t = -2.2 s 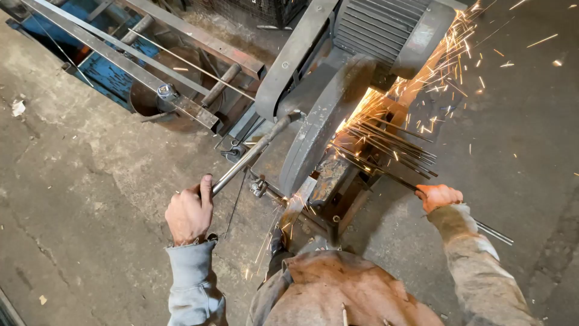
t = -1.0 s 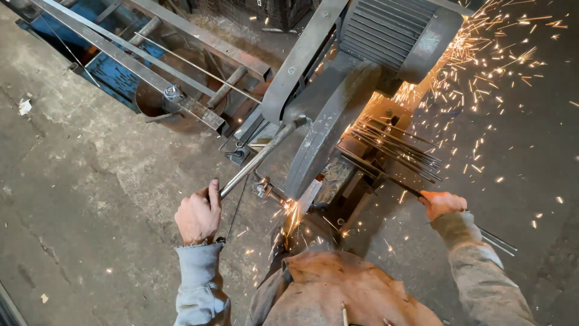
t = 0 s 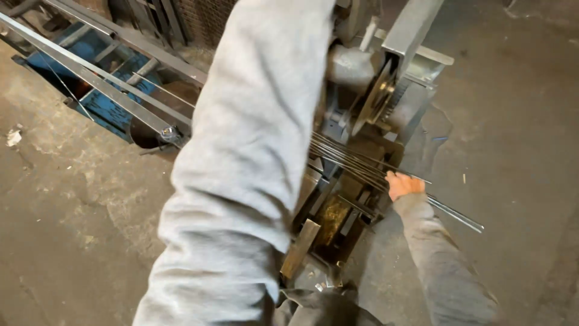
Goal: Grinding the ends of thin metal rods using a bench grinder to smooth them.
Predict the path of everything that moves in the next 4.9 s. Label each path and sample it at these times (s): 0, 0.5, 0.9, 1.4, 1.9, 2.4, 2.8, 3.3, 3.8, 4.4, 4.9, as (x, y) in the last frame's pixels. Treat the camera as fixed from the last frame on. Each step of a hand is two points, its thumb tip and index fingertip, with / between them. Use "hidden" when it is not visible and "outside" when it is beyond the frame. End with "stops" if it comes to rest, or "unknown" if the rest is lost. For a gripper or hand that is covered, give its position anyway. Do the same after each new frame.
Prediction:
chop saw head with lever handle: (359, 94) (361, 67) stops
thin metal rod: (398, 186) (384, 170) (431, 240) (404, 219) (376, 203) (377, 211) (383, 208) (381, 210) stops
thin metal rod: (396, 187) (353, 147) (337, 144) hidden hidden hidden hidden hidden hidden hidden hidden
thin metal rod: (172, 94) (217, 110) (251, 129) (302, 162) (293, 166) (314, 177) (320, 176) stops
right hand: (389, 174)/(391, 174) (378, 166)/(376, 158) (428, 237)/(432, 237) (391, 209)/(393, 204) (372, 199)/(373, 195) (368, 202)/(370, 198) (375, 204)/(372, 200) (380, 211)/(377, 207) stops

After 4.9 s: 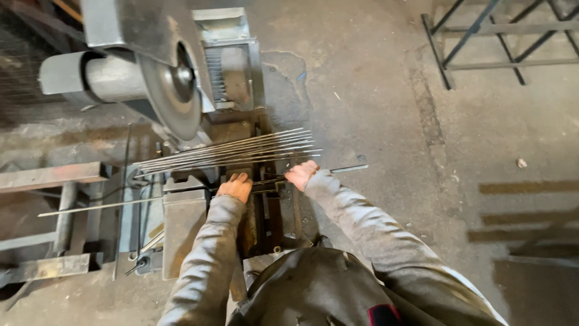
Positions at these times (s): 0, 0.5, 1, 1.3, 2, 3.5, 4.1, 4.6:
chop saw head with lever handle: (161, 62) (161, 62) (151, 75) (146, 88) (141, 160) (180, 189) stops
thin metal rod: (291, 178) (310, 167) (321, 167) (326, 168) (320, 174) (316, 177) stops
thin metal rod: (213, 190) (239, 178) (249, 178) (253, 177) (250, 181) (250, 186) stops
left hand: (246, 187)/(249, 185) (22, 100)/(52, 126) outside outside outside outside outside outside
right hand: (292, 178)/(288, 177) (310, 171)/(305, 167) (325, 170)/(323, 167) (329, 173)/(328, 169) (323, 178)/(321, 173) (317, 181)/(315, 176) stops

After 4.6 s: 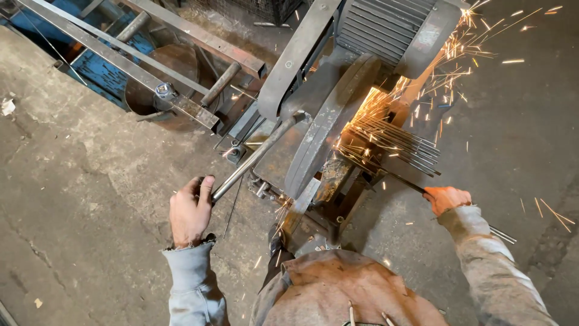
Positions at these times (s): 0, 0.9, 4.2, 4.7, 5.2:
chop saw head with lever handle: (327, 122) (324, 121) (294, 67) stops
thin metal rod: (427, 192) (427, 190) hidden hidden (229, 300)
thin metal rod: (364, 160) (420, 189) hidden hidden (228, 303)
short metal rod offcut: hidden (244, 93) (158, 82) (191, 64) (178, 74)
left hand: (210, 176)/(207, 188) (209, 180)/(209, 187) (148, 85)/(151, 79) (181, 71)/(181, 67) (161, 64)/(162, 61)

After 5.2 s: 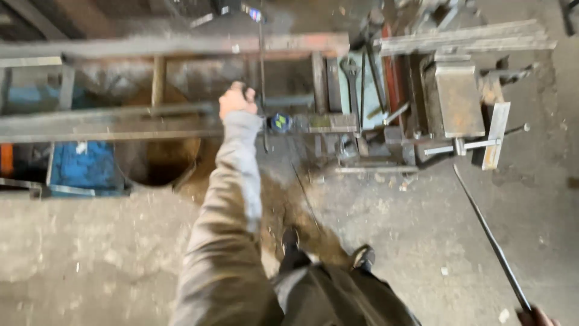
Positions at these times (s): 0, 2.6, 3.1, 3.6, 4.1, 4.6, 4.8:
thin metal rod: (502, 258) hidden hidden (462, 204) (441, 135) (430, 120) (430, 125)
thin metal rod: (504, 261) hidden hidden (464, 204) (441, 136) (431, 120) (432, 121)
thin dark metal rod: (308, 201) (344, 174) (332, 115) (324, 110) (329, 131) stops
left hand: (250, 92)/(243, 89) (335, 199)/(328, 191) (321, 143)/(329, 148) (322, 149)/(315, 150) (387, 155)/(385, 152) (436, 125)/(434, 120) (444, 125)/(440, 122)

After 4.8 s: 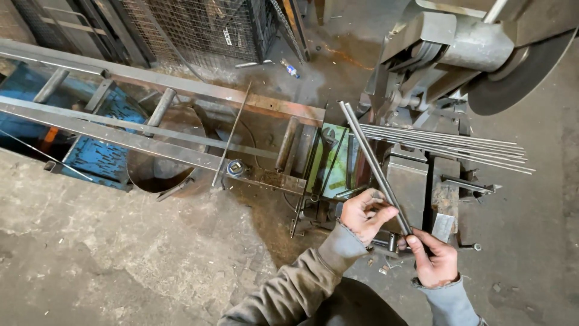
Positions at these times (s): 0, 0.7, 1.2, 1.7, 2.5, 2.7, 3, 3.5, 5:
thin metal rod: (396, 206) (345, 190) (317, 184) stops
thin metal rod: (389, 201) (215, 117) (138, 125) (393, 158) (467, 217) (463, 221) (467, 226) (460, 228) outside
left hand: (394, 210)/(391, 204) (252, 149)/(246, 142) (213, 171)/(209, 163) (402, 197)/(406, 188) (471, 167)/(481, 169) (467, 167)/(478, 169) (479, 169)/(481, 168) (478, 170)/(477, 170) (525, 132)/(520, 130)
right hand: (411, 239)/(408, 230) (343, 194)/(343, 193) (313, 173)/(321, 173) (410, 258)/(400, 239) (464, 275)/(462, 271) (457, 270)/(456, 265) (460, 269)/(461, 264) (458, 269)/(448, 265) outside

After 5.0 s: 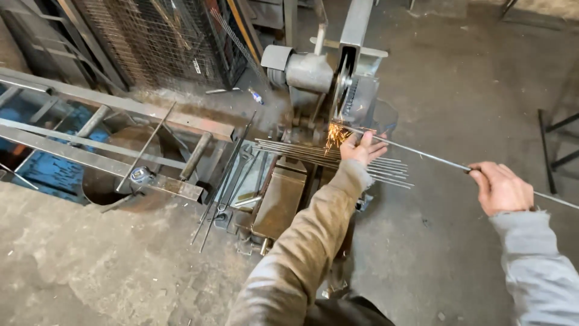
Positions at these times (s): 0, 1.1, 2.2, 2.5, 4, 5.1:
thin metal rod: (452, 164) (484, 164) (377, 189) (379, 189) (469, 173) (363, 201)
left hand: (368, 135)/(372, 136) (458, 167)/(450, 131) (356, 142)/(365, 139) (362, 146)/(364, 145) (377, 134)/(380, 136) (307, 184)/(310, 187)
right hand: (474, 176)/(475, 173) (510, 167)/(521, 161) (396, 241)/(404, 238) (401, 243)/(404, 240) (492, 183)/(497, 181) (383, 204)/(384, 198)

